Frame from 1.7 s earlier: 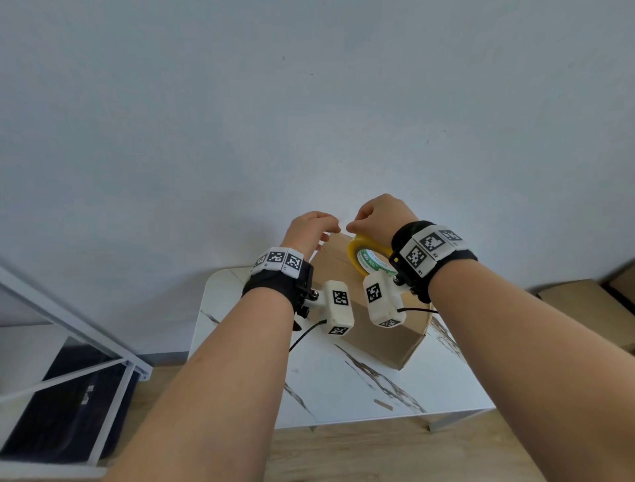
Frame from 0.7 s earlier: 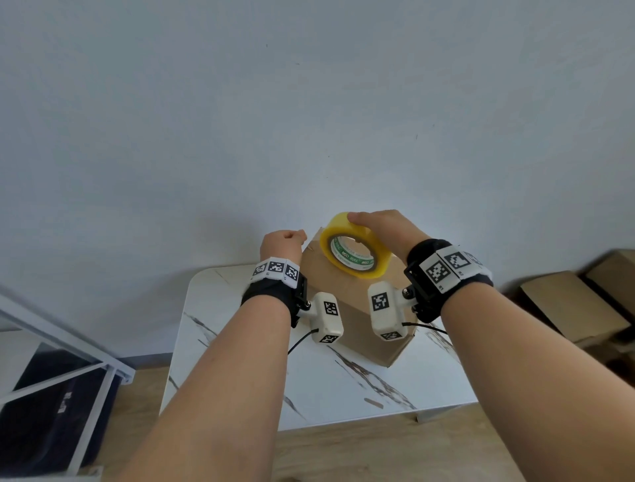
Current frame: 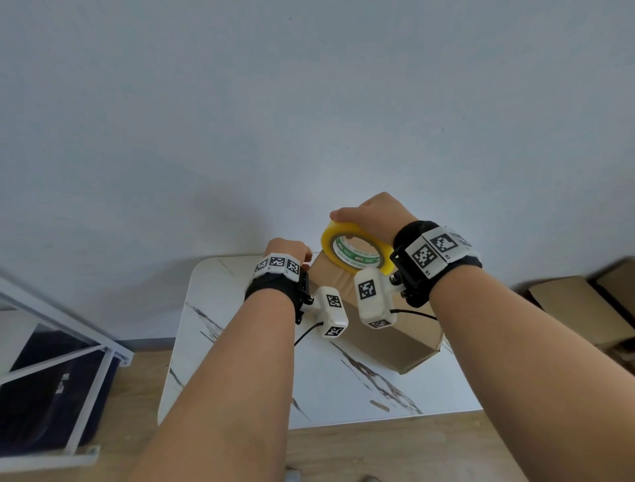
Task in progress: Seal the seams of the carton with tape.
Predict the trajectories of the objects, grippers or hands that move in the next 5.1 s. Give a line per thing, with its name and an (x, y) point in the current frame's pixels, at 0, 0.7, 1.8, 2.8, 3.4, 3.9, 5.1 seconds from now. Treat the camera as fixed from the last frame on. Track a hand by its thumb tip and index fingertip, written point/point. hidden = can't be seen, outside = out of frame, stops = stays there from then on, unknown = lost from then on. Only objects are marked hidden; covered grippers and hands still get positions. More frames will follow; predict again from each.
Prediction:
brown cardboard carton: (365, 318) (365, 318) (365, 318) (418, 313) (423, 322) (445, 310) (448, 326)
yellow tape roll: (357, 248) (360, 246) (406, 275) (467, 286) (507, 310) (536, 300) (547, 336)
left hand: (309, 250)/(307, 248) (302, 253)/(315, 244) (327, 265)/(332, 242) (345, 265)/(355, 236) (330, 290)/(323, 279) (369, 253)/(376, 232) (406, 278)/(392, 259)
right hand: (333, 213)/(359, 228) (334, 209)/(353, 227) (381, 250)/(395, 244) (439, 255)/(465, 262) (486, 271)/(494, 279) (510, 271)/(540, 284) (518, 305)/(546, 307)

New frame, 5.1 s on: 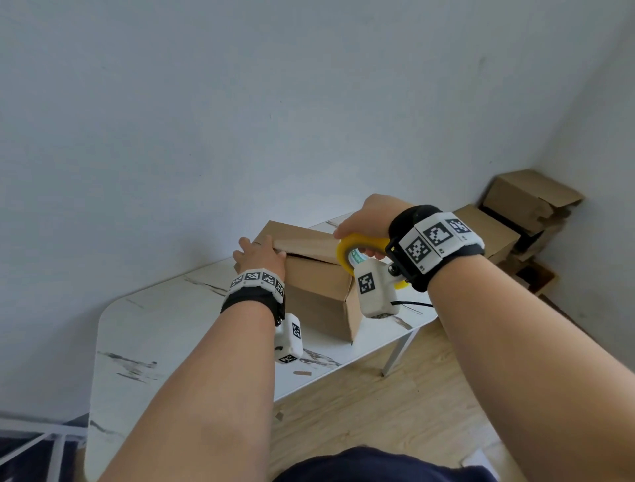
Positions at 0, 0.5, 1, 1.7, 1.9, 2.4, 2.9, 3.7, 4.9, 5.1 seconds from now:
brown cardboard carton: (313, 280) (331, 287) (340, 290) (289, 271) (265, 276) (216, 287) (207, 287) (211, 294) (203, 301) (203, 300)
yellow tape roll: (365, 258) (395, 295) (409, 305) (363, 280) (338, 283) (280, 284) (277, 281) (275, 280) (267, 293) (263, 292)
left hand: (279, 253)/(268, 241) (290, 263)/(280, 256) (288, 273)/(281, 245) (236, 238)/(226, 248) (207, 244)/(201, 256) (168, 261)/(154, 267) (222, 260)/(189, 246) (246, 267)/(210, 256) (174, 292)/(141, 300) (175, 293)/(143, 301)
right hand: (339, 242)/(356, 235) (373, 280)/(387, 285) (388, 277)/(403, 281) (341, 267)/(354, 268) (320, 260)/(333, 266) (268, 269)/(284, 274) (271, 265)/(285, 269) (263, 261)/(275, 265) (256, 275)/(259, 277) (255, 274)/(257, 276)

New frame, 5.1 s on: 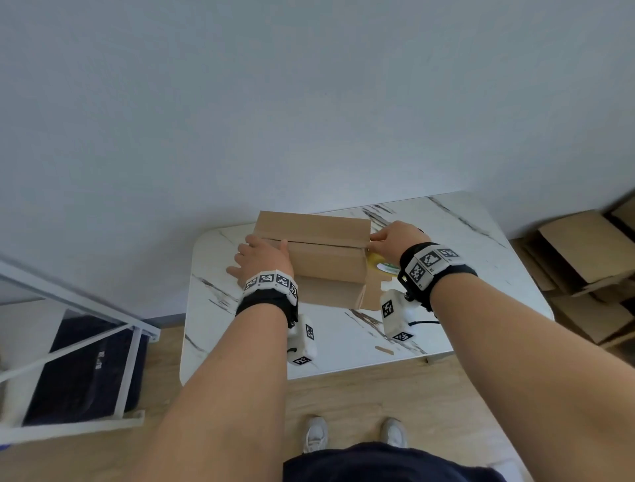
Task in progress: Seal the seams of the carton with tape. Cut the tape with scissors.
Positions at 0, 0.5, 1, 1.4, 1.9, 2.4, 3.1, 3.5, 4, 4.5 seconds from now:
brown cardboard carton: (315, 256) (307, 253) (309, 252) (310, 255) (310, 259) (304, 261) stops
yellow tape roll: (384, 264) (386, 260) (388, 265) (391, 259) (390, 248) (396, 240) stops
black-handled scissors: (416, 222) (416, 222) (416, 222) (416, 222) (416, 222) (420, 220) (444, 210) (428, 221) (429, 273) (412, 268)
left hand: (281, 241)/(248, 241) (356, 240)/(318, 213) (364, 240)/(316, 213) (365, 235)/(347, 212) (370, 232)/(334, 216) (363, 232)/(335, 220) (364, 232)/(335, 222) (351, 220)/(321, 209) (353, 231)/(331, 208) (352, 231)/(332, 210)
right hand: (368, 241)/(365, 242) (370, 241)/(373, 248) (376, 249)/(382, 254) (385, 250)/(383, 248) (398, 233)/(388, 232) (410, 235)/(409, 229) (423, 234)/(427, 236) (406, 244)/(404, 248) (395, 273)/(404, 296) (380, 262)/(386, 289)

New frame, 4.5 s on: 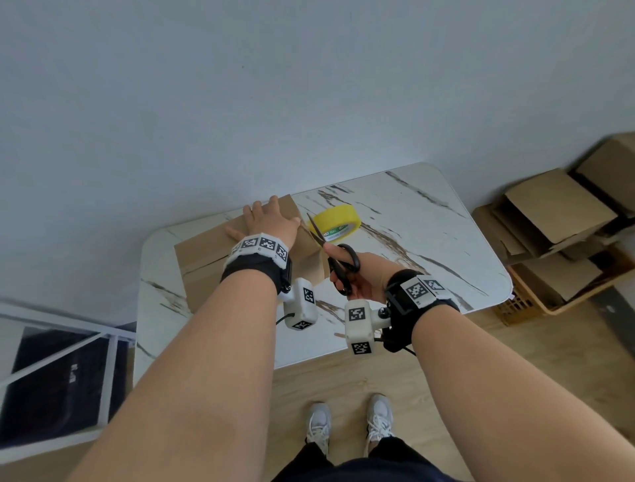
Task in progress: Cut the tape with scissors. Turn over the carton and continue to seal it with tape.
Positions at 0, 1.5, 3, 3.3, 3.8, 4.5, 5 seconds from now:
brown cardboard carton: (244, 254) (243, 256) (235, 259) (235, 259) (238, 259) (241, 262) (241, 268)
yellow tape roll: (335, 223) (340, 215) (364, 212) (371, 209) (370, 214) (390, 255) (384, 257)
black-handled scissors: (333, 256) (349, 257) (375, 248) stops
left hand: (294, 218)/(274, 196) (330, 224)/(325, 213) (353, 220)/(322, 199) (353, 207)/(344, 205) (331, 212)/(328, 188) (270, 221)/(257, 204) (273, 230)/(261, 210)
right hand: (320, 249)/(330, 276) (331, 269)/(350, 286) (376, 227)/(377, 205) (377, 225)/(384, 206) (375, 235)/(387, 220) (390, 267)/(390, 261) (304, 231)/(303, 243)

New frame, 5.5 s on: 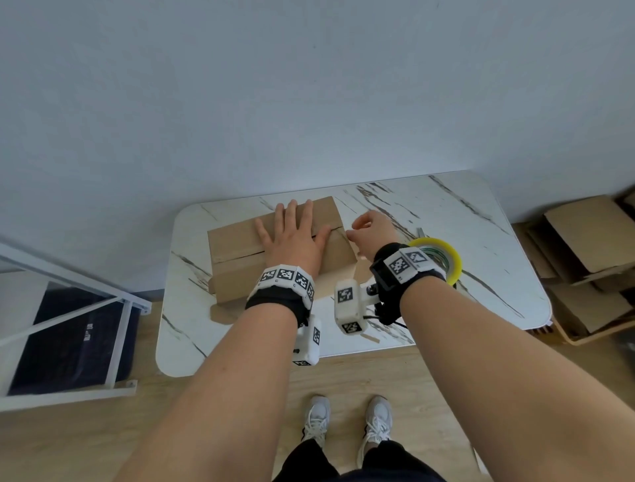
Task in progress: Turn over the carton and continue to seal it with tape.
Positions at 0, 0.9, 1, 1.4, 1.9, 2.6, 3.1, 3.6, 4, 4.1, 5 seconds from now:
brown cardboard carton: (280, 253) (275, 265) (270, 265) (265, 264) (286, 241) (333, 238) (366, 246) (520, 287) stops
yellow tape roll: (435, 261) (435, 261) (435, 261) (435, 261) (435, 261) (436, 263) (444, 230) (453, 200) (459, 200) (459, 204) (469, 208)
left hand: (327, 223)/(307, 199) (239, 242)/(203, 226) (240, 245)/(198, 239) (239, 242)/(217, 231) (275, 238)/(264, 216) (355, 229)/(345, 208) (360, 199)/(357, 182) (422, 174)/(388, 145) (418, 166)/(412, 162) (414, 166)/(411, 165) (405, 161)/(408, 166)
right hand: (347, 231)/(352, 229) (344, 232)/(355, 249) (345, 232)/(352, 253) (342, 226)/(342, 222) (396, 225)/(389, 210) (433, 288)/(423, 285) (442, 243)/(432, 247) (456, 215)/(435, 201) (457, 210)/(437, 199) (457, 209)/(438, 201) (449, 202)/(444, 202)

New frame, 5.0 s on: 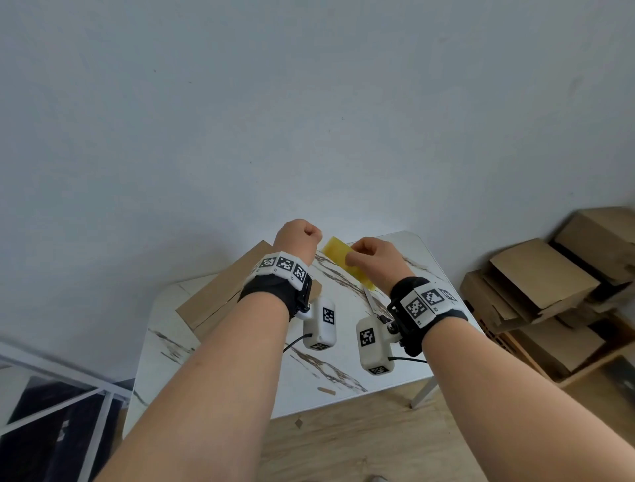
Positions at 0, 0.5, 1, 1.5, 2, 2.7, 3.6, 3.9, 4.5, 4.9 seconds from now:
yellow tape roll: (347, 261) (366, 284) (365, 295) (340, 294) (294, 283) (276, 281) (277, 284) stops
left hand: (316, 233)/(321, 236) (308, 232)/(313, 237) (279, 233)/(288, 243) (250, 226)/(260, 235) (245, 227)/(247, 239) (252, 237)/(256, 246) (260, 250)/(260, 253) (254, 239)/(267, 243) (260, 246)/(272, 245) (281, 260)/(289, 260)
right hand: (347, 259)/(347, 259) (352, 263)/(361, 275) (354, 263)/(358, 279) (329, 266)/(349, 286) (312, 268)/(335, 286) (306, 272)/(327, 286) (299, 276)/(324, 298) stops

